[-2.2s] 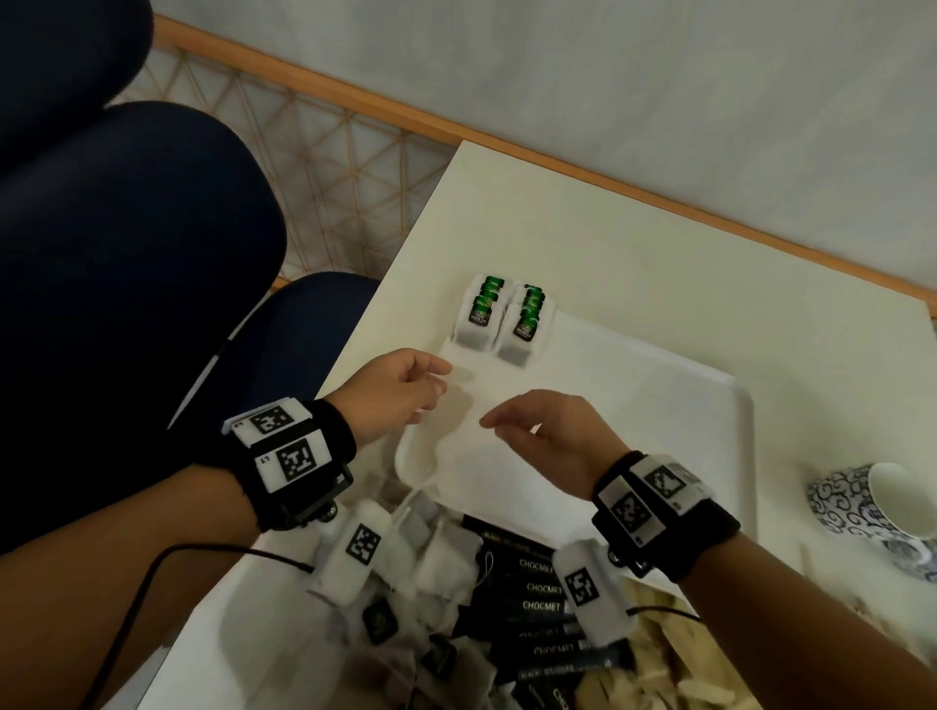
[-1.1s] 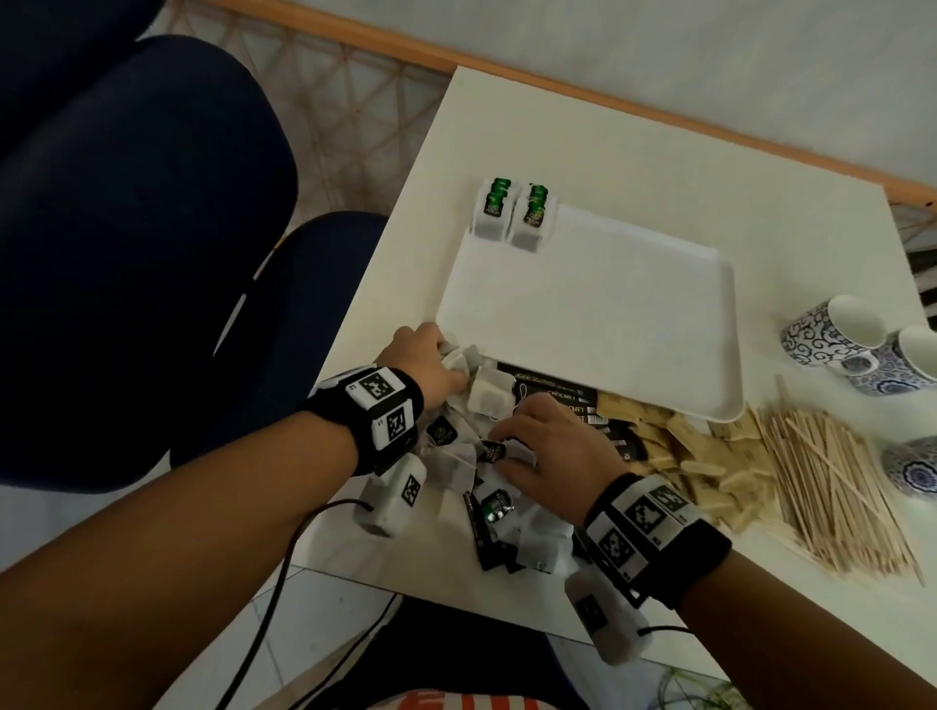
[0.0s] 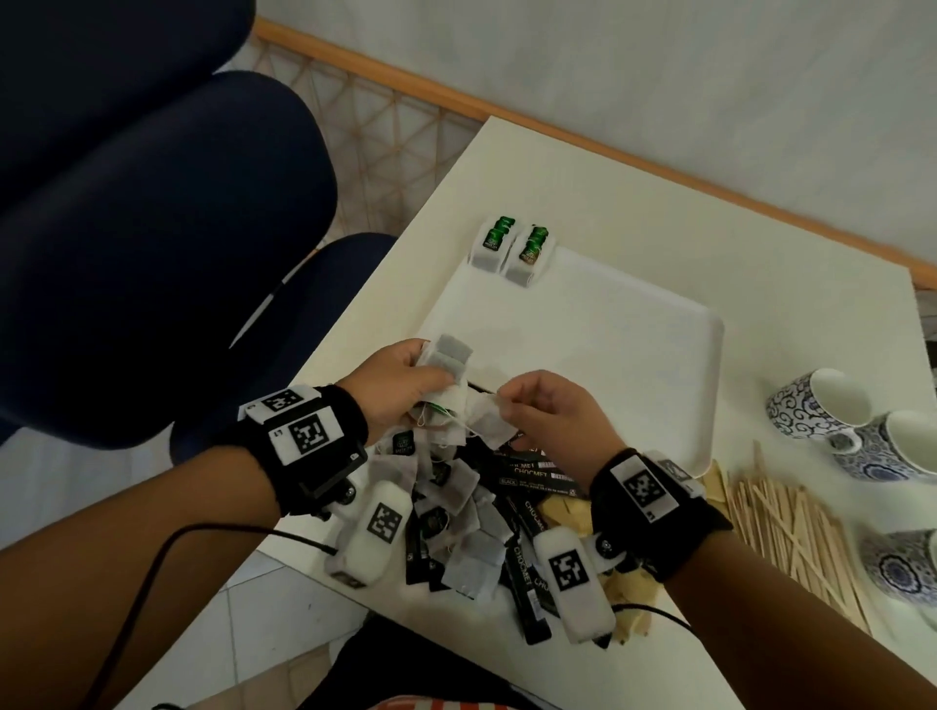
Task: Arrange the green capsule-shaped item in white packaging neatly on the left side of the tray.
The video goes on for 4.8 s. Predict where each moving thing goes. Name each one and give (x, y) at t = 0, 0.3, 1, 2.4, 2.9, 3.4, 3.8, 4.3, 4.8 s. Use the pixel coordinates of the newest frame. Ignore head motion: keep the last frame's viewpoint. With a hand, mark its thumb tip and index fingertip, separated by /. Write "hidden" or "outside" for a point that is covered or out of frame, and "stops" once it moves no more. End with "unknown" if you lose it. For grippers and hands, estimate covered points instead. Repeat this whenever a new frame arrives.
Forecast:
bunch of white tea bags: (444, 381) (445, 392) (444, 363) (461, 274) (467, 279) (458, 288) (455, 289) (456, 289) (428, 287)
white tea bag with green tag: (490, 420) (501, 406) (484, 351) (523, 258) (519, 240) stops
left hand: (452, 379)/(460, 368) (455, 389)/(460, 378) (458, 354)/(457, 353) (466, 269)/(472, 266) (461, 241)/(487, 269) (463, 255)/(477, 277) (455, 267)/(471, 278) (452, 269)/(464, 281) (426, 267)/(437, 274)
right hand: (503, 406)/(499, 396) (515, 392)/(500, 381) (488, 342)/(487, 342) (539, 244)/(525, 239) (472, 281)/(475, 263) (468, 284)/(465, 261) (458, 298)/(466, 265) (480, 298)/(467, 277) (497, 244)/(488, 243)

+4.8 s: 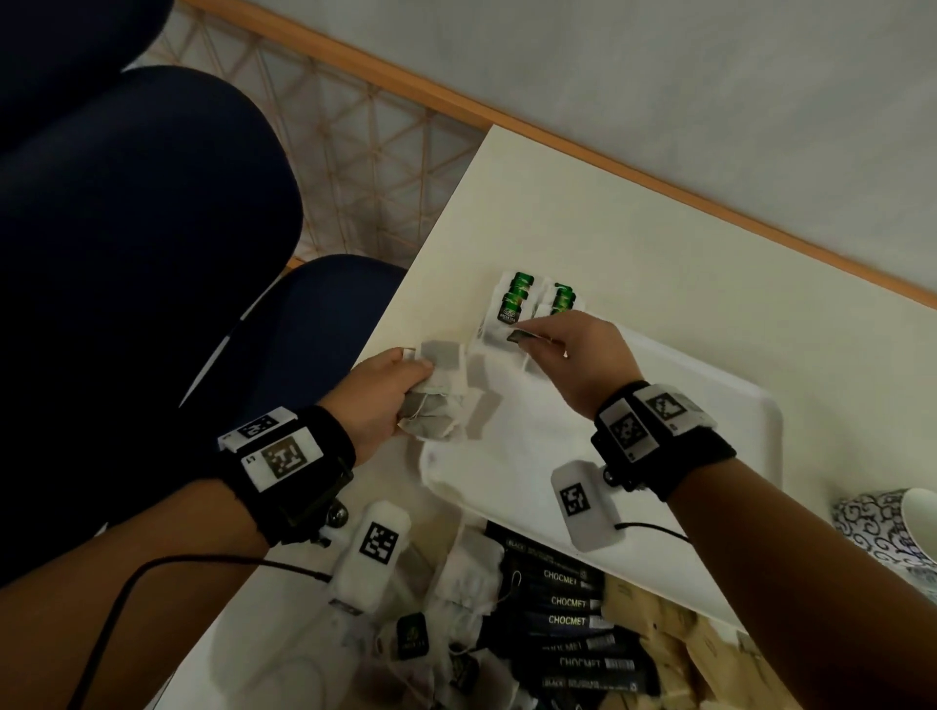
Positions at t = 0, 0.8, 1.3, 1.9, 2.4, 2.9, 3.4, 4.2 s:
bunch of white tea bags: (435, 392) (460, 387) (469, 411) (437, 400) (462, 404) (477, 414) (477, 415) (449, 405)
white tea bag with green tag: hidden hidden (522, 355) (497, 341) stops
left hand: (431, 365)/(445, 368) (451, 355)/(466, 362) (468, 385)/(488, 381) (448, 383)/(461, 371) (448, 369)/(485, 368) (474, 396)/(498, 386) (493, 402)/(500, 389) (456, 388)/(464, 374)
right hand: (524, 334)/(510, 327) (499, 337)/(492, 325) (542, 341)/(525, 331) (510, 319)/(494, 317) (485, 365)/(479, 357) (516, 388)/(523, 370) (513, 433)/(488, 397) (535, 386)/(509, 379)

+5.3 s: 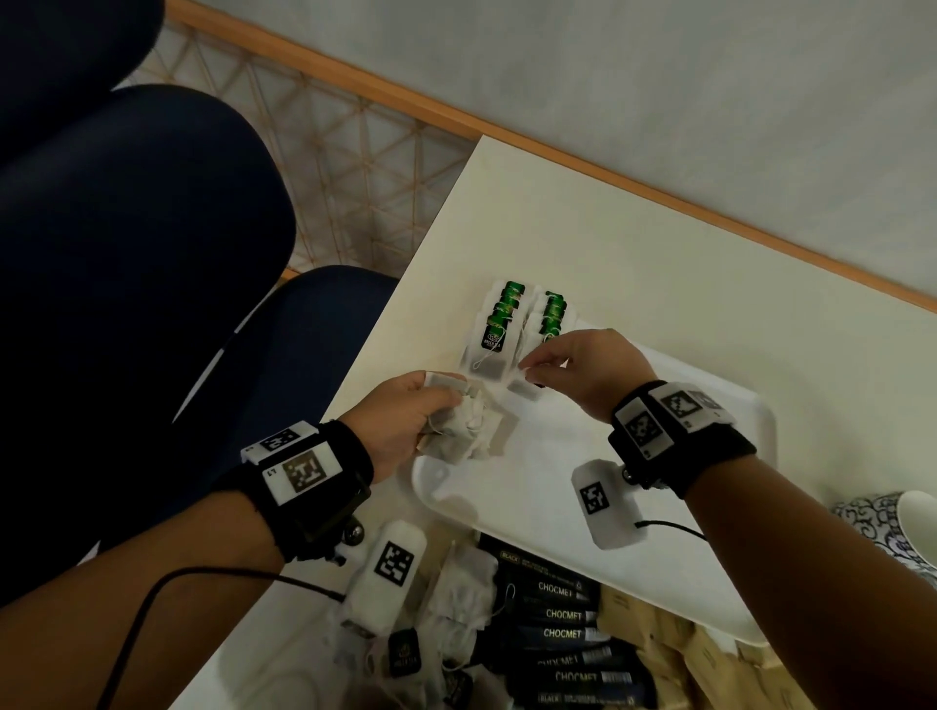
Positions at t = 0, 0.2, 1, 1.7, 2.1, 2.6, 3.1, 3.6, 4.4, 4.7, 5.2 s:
bunch of white tea bags: (455, 417) (456, 413) (475, 425) (469, 424) (475, 429) (477, 429) (466, 425) (424, 379) (489, 430) (493, 434) (504, 435)
white tea bag with green tag: hidden hidden hidden hidden (505, 399) (507, 399) (528, 357) (489, 371) (488, 359) stops
left hand: (457, 394)/(473, 386) (447, 385)/(472, 381) (468, 390)/(504, 397) (467, 403)/(487, 395) (478, 410)/(497, 402) (474, 388)/(494, 402) (470, 410)/(479, 407) (411, 353)/(428, 351) (485, 400)/(522, 407) (484, 402)/(517, 412) (516, 407)/(527, 420)
right hand: (530, 367)/(519, 367) (535, 352)/(523, 351) (479, 443)/(475, 402) (493, 458)/(471, 439) (515, 391)/(493, 378) (546, 415)/(501, 391) (544, 353)/(534, 346) (500, 350)/(483, 346) (484, 446)/(481, 417) (512, 431)/(504, 427) (521, 414)/(518, 403)

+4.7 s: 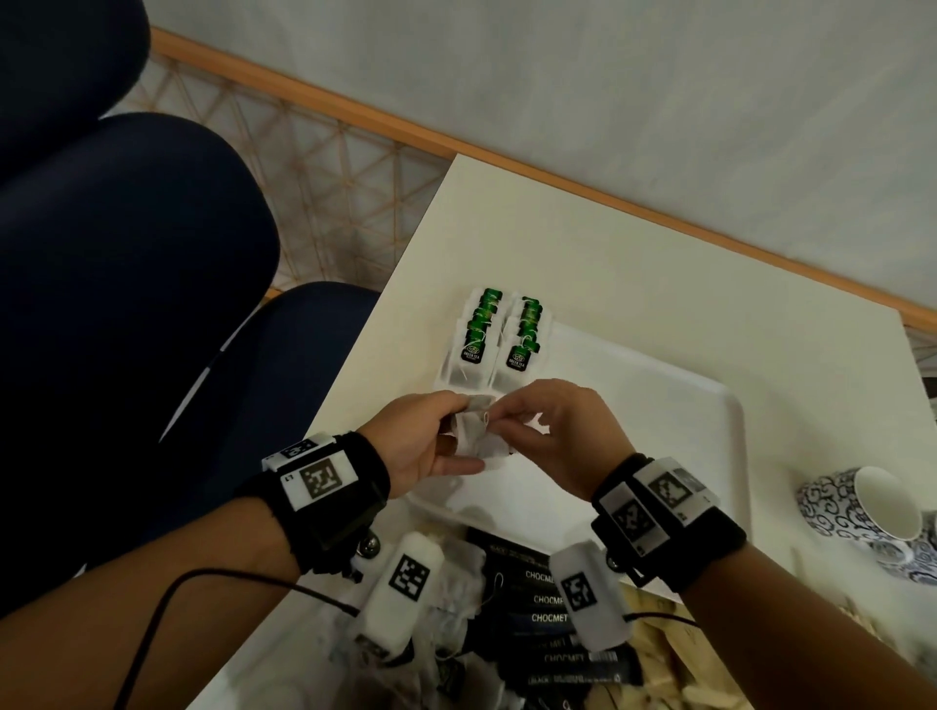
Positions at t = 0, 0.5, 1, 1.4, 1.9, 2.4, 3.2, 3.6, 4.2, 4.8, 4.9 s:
bunch of white tea bags: (476, 429) (486, 430) (478, 439) (463, 442) (464, 434) (469, 430) (465, 432) (483, 431) (473, 420) (444, 389) (436, 386)
white tea bag with green tag: hidden hidden (502, 405) (509, 397) (514, 377) (515, 372) hidden hidden hidden hidden hidden
white tea bag with green tag: hidden hidden hidden hidden hidden hidden hidden hidden (485, 429) (498, 414) (486, 411)
left hand: (466, 400)/(497, 408) (496, 403)/(507, 415) (485, 413)/(500, 418) (468, 425)/(485, 423) (467, 408)/(484, 412) (462, 394)/(492, 415) (446, 419)/(474, 409) (469, 437)/(490, 412) (470, 421)/(482, 407) (441, 395)/(450, 402) (431, 393)/(438, 398)
right hand: (493, 425)/(486, 422) (500, 408)/(497, 398) (518, 388)/(498, 375) (527, 374)/(506, 363) (529, 359)/(516, 344) (481, 447)/(473, 429) (527, 375)/(521, 373) (538, 374)/(538, 365) (490, 436)/(497, 403) (515, 396)/(495, 390) (515, 391)/(495, 388)

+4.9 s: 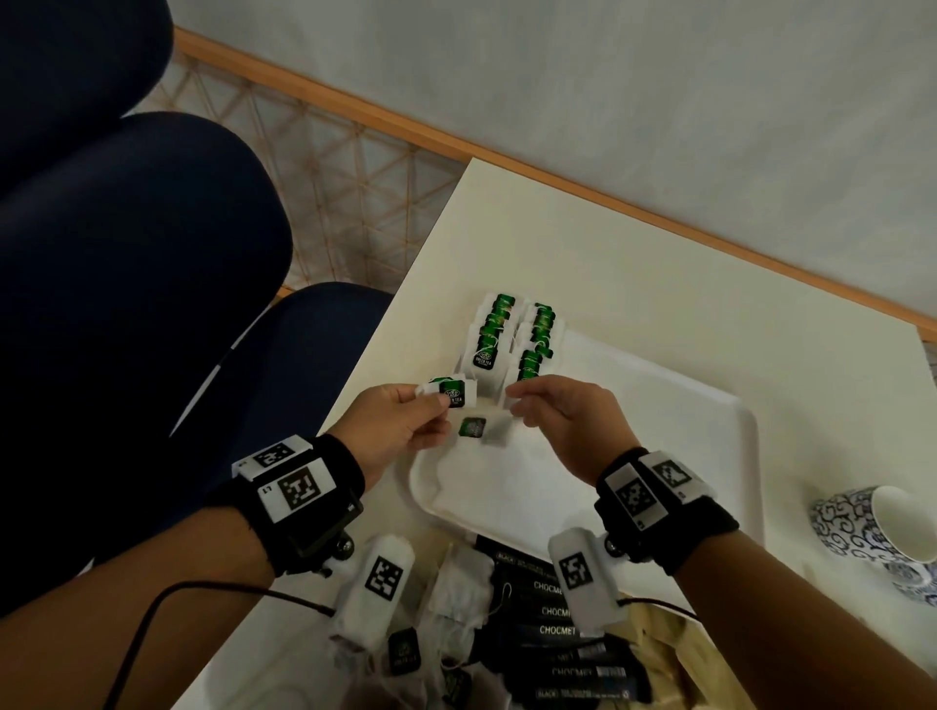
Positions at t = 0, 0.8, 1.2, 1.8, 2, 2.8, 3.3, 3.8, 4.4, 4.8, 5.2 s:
bunch of white tea bags: (448, 392) (411, 375) (416, 369) (416, 364) (417, 369) hidden hidden hidden hidden hidden hidden
white tea bag with green tag: (498, 419) (460, 419) (472, 423) (475, 407) (472, 386) (485, 367) (485, 367) (485, 367) hidden hidden hidden
white tea bag with green tag: hidden hidden hidden hidden hidden (483, 411) (516, 396) stops
white tea bag with green tag: hidden hidden hidden hidden hidden (447, 382) (457, 392) (484, 393) (474, 380) stops
left hand: (443, 399)/(450, 405) (416, 370)/(422, 368) (423, 365)/(426, 361) (422, 358)/(421, 354) (423, 367)/(422, 357) (472, 393)/(476, 388) (462, 399)/(474, 389) (496, 405)/(478, 366) (482, 407)/(454, 337) (477, 407)/(445, 341) (428, 571)/(424, 517)
right hand: (527, 399)/(507, 396) (458, 422)/(442, 393) (468, 418)/(462, 423) (458, 400)/(462, 395) (462, 379)/(467, 378) (492, 398)/(488, 393) (523, 382)/(524, 374) (490, 389)/(492, 391) (503, 444)/(493, 443) (506, 465)/(491, 464) (509, 587)/(487, 572)

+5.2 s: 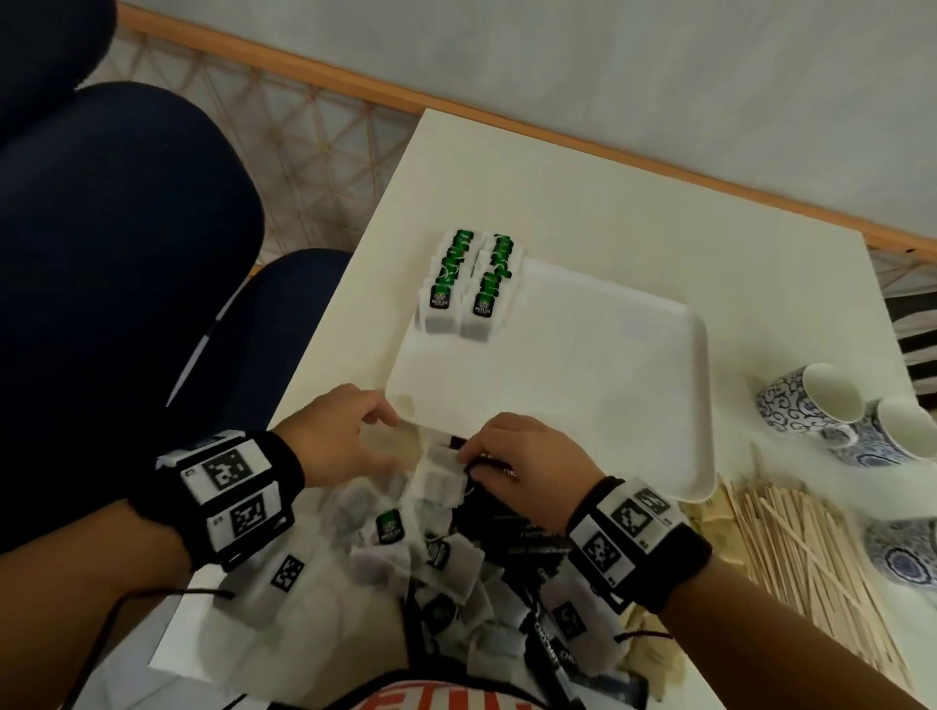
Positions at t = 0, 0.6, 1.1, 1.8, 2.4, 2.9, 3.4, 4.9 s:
handful of white tea bags: (407, 501) (403, 509) (410, 502) (412, 480) (425, 449) (428, 457) (413, 457) (377, 362)
white tea bag with green tag: hidden hidden hidden hidden hidden hidden (443, 420) (460, 356)
left hand: (406, 461)/(400, 420) (423, 608)/(382, 460) (411, 529)/(390, 496) (384, 489)/(390, 484) (438, 468)/(447, 433) (428, 474)/(440, 430) (435, 450)/(435, 441) (378, 354)/(382, 354)
right hand: (477, 466)/(458, 457) (432, 504)/(425, 449) (435, 498)/(428, 463) (439, 483)/(437, 462) (441, 437)/(425, 382) (421, 430)/(431, 362) (437, 416)/(439, 419) (475, 346)/(455, 340)

